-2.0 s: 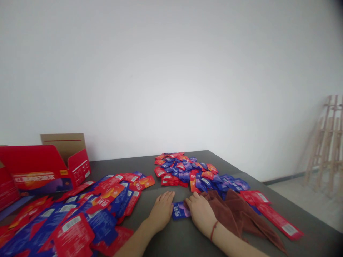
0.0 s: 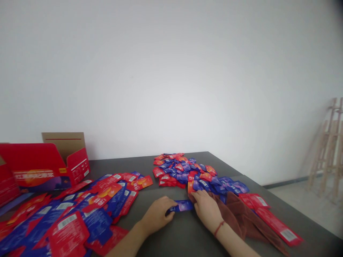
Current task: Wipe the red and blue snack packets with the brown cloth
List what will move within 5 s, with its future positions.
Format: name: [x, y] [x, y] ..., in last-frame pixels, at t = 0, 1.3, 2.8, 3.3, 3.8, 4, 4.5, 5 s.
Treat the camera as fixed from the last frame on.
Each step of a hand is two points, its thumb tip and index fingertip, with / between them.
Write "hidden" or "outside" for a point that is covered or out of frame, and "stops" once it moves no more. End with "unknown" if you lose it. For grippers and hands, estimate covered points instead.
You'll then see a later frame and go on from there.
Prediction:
brown cloth: [236, 216] [214, 213] [226, 220] [231, 222] [221, 218] [230, 219] [236, 220] [236, 219]
blue snack packet: [181, 206] [169, 214] [173, 211] [174, 210] [171, 204] [178, 201] [180, 202] [180, 203]
left hand: [172, 212]/[179, 206] [163, 204]/[169, 195] [163, 202]/[169, 196] [162, 202]/[169, 196] [164, 202]/[169, 197] [163, 202]/[169, 197] [170, 210]/[179, 203] [173, 212]/[176, 196]
right hand: [198, 202]/[191, 197] [176, 217]/[171, 217] [181, 209]/[178, 208] [186, 203]/[183, 204] [173, 208]/[170, 208] [186, 204]/[182, 202] [195, 206]/[186, 198] [193, 206]/[184, 201]

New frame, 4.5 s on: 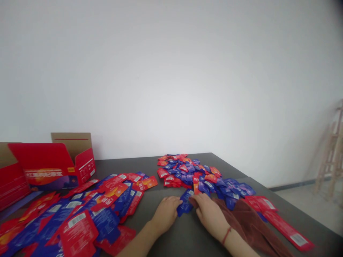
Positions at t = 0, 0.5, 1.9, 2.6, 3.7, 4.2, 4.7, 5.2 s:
brown cloth: [244, 222] [243, 222] [234, 220] [236, 222] [246, 224] [228, 221] [243, 225] [250, 226]
blue snack packet: [185, 203] [186, 204] [183, 219] [182, 220] [186, 214] [178, 221] [184, 215] [187, 214]
left hand: [176, 211]/[184, 204] [178, 213]/[181, 197] [171, 214]/[176, 212] [167, 221]/[176, 211] [169, 222]/[180, 212] [169, 217]/[177, 213] [169, 218]/[177, 215] [172, 217]/[178, 213]
right hand: [201, 207]/[191, 199] [198, 207]/[190, 202] [188, 211]/[184, 210] [188, 215]/[184, 215] [201, 212]/[191, 209] [180, 219]/[177, 219] [193, 217]/[186, 213] [207, 218]/[198, 214]

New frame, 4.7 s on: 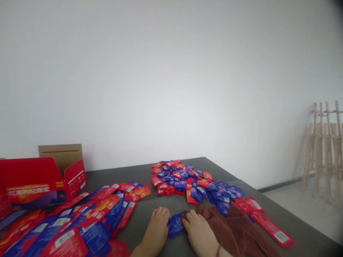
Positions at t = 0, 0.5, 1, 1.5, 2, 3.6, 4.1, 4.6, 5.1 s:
brown cloth: [235, 229] [241, 230] [242, 231] [243, 236] [222, 240] [222, 240] [222, 240] [238, 242] [241, 231]
blue snack packet: [177, 223] [180, 222] [174, 216] [135, 206] [132, 215] stops
bunch of red and blue snack packets: [240, 201] [240, 201] [240, 201] [240, 201] [235, 202] hidden [175, 200] [187, 203] [187, 203]
left hand: [163, 228]/[171, 224] [166, 227]/[172, 222] [169, 227]/[175, 209] [135, 212]/[139, 201] [162, 215]/[167, 200] [167, 217]/[166, 197] [167, 220]/[166, 196] [170, 215]/[176, 210] [176, 215]/[180, 212]
right hand: [186, 226]/[180, 221] [200, 225]/[191, 222] [200, 233]/[194, 232] [192, 231]/[188, 230] [225, 194]/[231, 191] unknown

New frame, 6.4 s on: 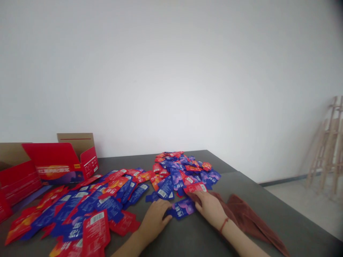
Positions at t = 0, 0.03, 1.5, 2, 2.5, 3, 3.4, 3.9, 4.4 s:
brown cloth: [240, 215] [238, 214] [222, 213] [230, 223] [243, 228] [233, 219] [235, 219] [235, 216] [235, 220]
blue snack packet: [182, 208] [181, 208] [173, 211] [176, 210] [180, 208] stops
left hand: [170, 215]/[173, 209] [169, 214]/[173, 209] [165, 214]/[175, 199] [167, 212]/[176, 201] [167, 211]/[176, 200] [167, 210]/[176, 200] [167, 211]/[178, 207] [168, 211]/[178, 206] [171, 216]/[177, 197]
right hand: [196, 204]/[191, 198] [195, 205]/[190, 199] [180, 214]/[177, 214] [186, 210]/[183, 209] [189, 202]/[190, 205] [186, 209]/[183, 208] [184, 200]/[186, 202] [189, 201]/[191, 205] [189, 202]/[191, 206]

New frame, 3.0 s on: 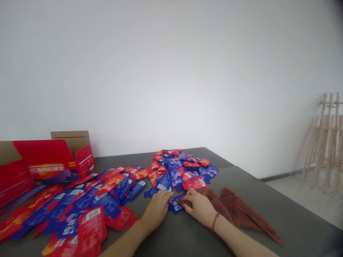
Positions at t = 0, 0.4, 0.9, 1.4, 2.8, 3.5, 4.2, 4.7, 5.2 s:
brown cloth: [232, 208] [235, 209] [236, 206] [236, 210] [229, 208] [244, 211] [239, 209] [244, 211] [219, 206]
blue snack packet: [176, 203] [177, 202] [180, 204] [179, 203] [174, 205] [182, 203] [180, 203] [184, 205] [172, 209]
left hand: [165, 205]/[174, 195] [165, 206]/[177, 202] [167, 206]/[176, 200] [169, 211]/[175, 192] [166, 211]/[174, 190] [168, 211]/[175, 191] [172, 213]/[176, 195] [171, 205]/[175, 196] [168, 205]/[172, 195]
right hand: [185, 203]/[182, 203] [183, 194]/[185, 197] [187, 196]/[190, 200] [188, 197]/[190, 200] [181, 206]/[177, 206] [196, 198]/[194, 201] [191, 198]/[188, 200] [195, 190]/[189, 186] [177, 214]/[175, 214]

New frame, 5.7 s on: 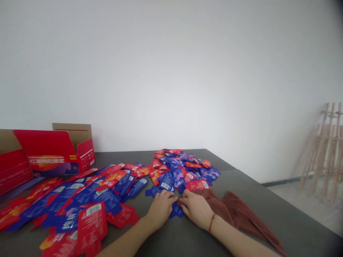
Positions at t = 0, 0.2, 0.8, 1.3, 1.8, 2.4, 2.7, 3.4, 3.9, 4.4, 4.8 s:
brown cloth: [233, 211] [223, 208] [223, 206] [231, 207] [239, 208] [225, 209] [242, 212] [235, 205] [241, 206] stops
blue snack packet: [176, 210] [173, 208] [175, 210] [179, 208] [181, 207] [176, 210] [183, 209] [184, 208] [181, 208] [134, 175] [126, 178]
left hand: [171, 204]/[179, 201] [171, 204]/[179, 200] [170, 206]/[178, 193] [169, 206]/[176, 189] [169, 206]/[175, 188] [168, 204]/[175, 186] [168, 205]/[175, 187] [175, 210]/[179, 197] [173, 218]/[174, 199] [132, 177]/[132, 176] [152, 187]/[153, 181]
right hand: [183, 204]/[182, 206] [178, 213]/[177, 215] [180, 206]/[178, 208] [182, 198]/[181, 200] [192, 200]/[189, 201] [182, 215]/[178, 216] [193, 201]/[191, 203] [186, 202]/[183, 205] [193, 197]/[191, 196] stops

